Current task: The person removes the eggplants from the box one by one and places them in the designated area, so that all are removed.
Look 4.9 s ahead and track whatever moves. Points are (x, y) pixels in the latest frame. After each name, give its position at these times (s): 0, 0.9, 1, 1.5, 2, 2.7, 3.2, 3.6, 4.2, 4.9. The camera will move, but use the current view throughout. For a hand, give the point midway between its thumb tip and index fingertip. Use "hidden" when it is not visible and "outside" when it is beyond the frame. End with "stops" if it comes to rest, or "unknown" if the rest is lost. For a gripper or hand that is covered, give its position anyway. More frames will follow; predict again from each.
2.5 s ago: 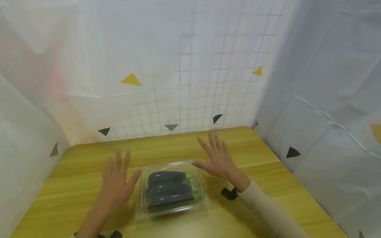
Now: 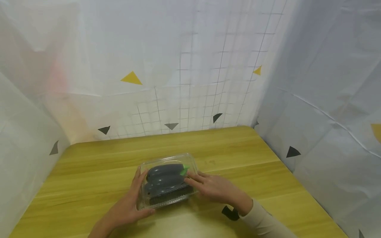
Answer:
left hand: (155, 190) (153, 186) (152, 185) (150, 182) (148, 182) (147, 184) (151, 186) (151, 186) (151, 181) (152, 182)
right hand: (195, 185) (195, 177) (195, 176) (193, 178) (193, 174) (201, 152) (200, 156) (197, 161) (197, 158) (184, 175)

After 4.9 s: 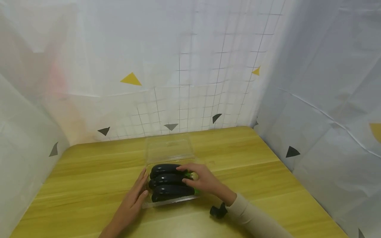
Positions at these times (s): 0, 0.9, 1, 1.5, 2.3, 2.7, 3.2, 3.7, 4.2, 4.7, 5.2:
dark purple eggplant: (172, 179) (172, 179) (172, 179) (172, 179) (174, 176) (176, 169) (182, 158) (190, 148) (194, 141) (199, 134) (202, 132)
right hand: (184, 175) (183, 178) (183, 178) (183, 179) (183, 176) (185, 171) (191, 160) (198, 149) (202, 142) (207, 135) (209, 132)

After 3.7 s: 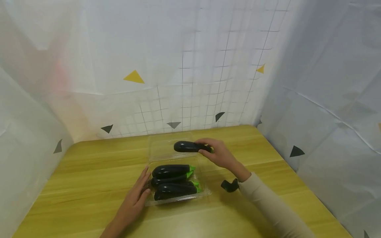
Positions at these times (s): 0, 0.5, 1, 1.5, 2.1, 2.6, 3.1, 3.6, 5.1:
dark purple eggplant: (192, 147) (196, 140) (202, 133) (205, 131) (208, 129) (210, 132) (209, 134) (209, 139) (209, 138)
right hand: (201, 148) (205, 141) (210, 134) (212, 130) (215, 129) (217, 130) (216, 133) (216, 137) (202, 138)

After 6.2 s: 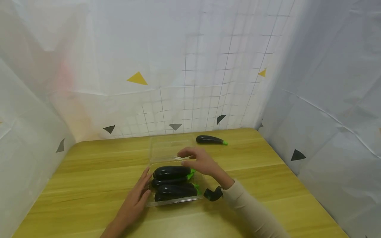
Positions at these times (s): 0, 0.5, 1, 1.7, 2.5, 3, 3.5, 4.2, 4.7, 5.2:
dark purple eggplant: (173, 172) (173, 172) (173, 172) (173, 172) (177, 161) (182, 158) (188, 152) (198, 144) (204, 142) (209, 141)
right hand: (183, 159) (179, 165) (179, 167) (178, 171) (183, 162) (187, 158) (193, 153) (203, 145) (209, 143) (214, 142)

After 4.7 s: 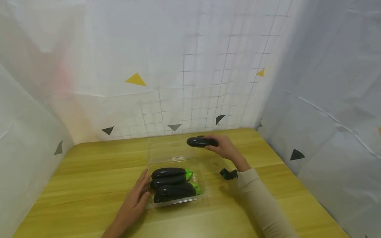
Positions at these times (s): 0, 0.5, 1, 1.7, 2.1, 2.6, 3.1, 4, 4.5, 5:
dark purple eggplant: (203, 142) (208, 141) (210, 143) (210, 146) (210, 147) stops
right hand: (208, 144) (213, 142) (215, 144) (215, 146) (215, 147) (215, 147) (214, 146) (202, 148) (194, 157) (191, 163)

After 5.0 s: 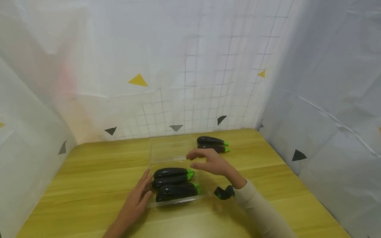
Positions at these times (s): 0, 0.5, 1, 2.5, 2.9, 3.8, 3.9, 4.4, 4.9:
dark purple eggplant: (179, 190) (179, 190) (179, 190) (178, 190) (177, 188) (177, 181) (177, 180) (182, 173) (188, 166)
right hand: (192, 162) (189, 167) (183, 177) (181, 189) (181, 187) (181, 180) (181, 180) (186, 174) (192, 167)

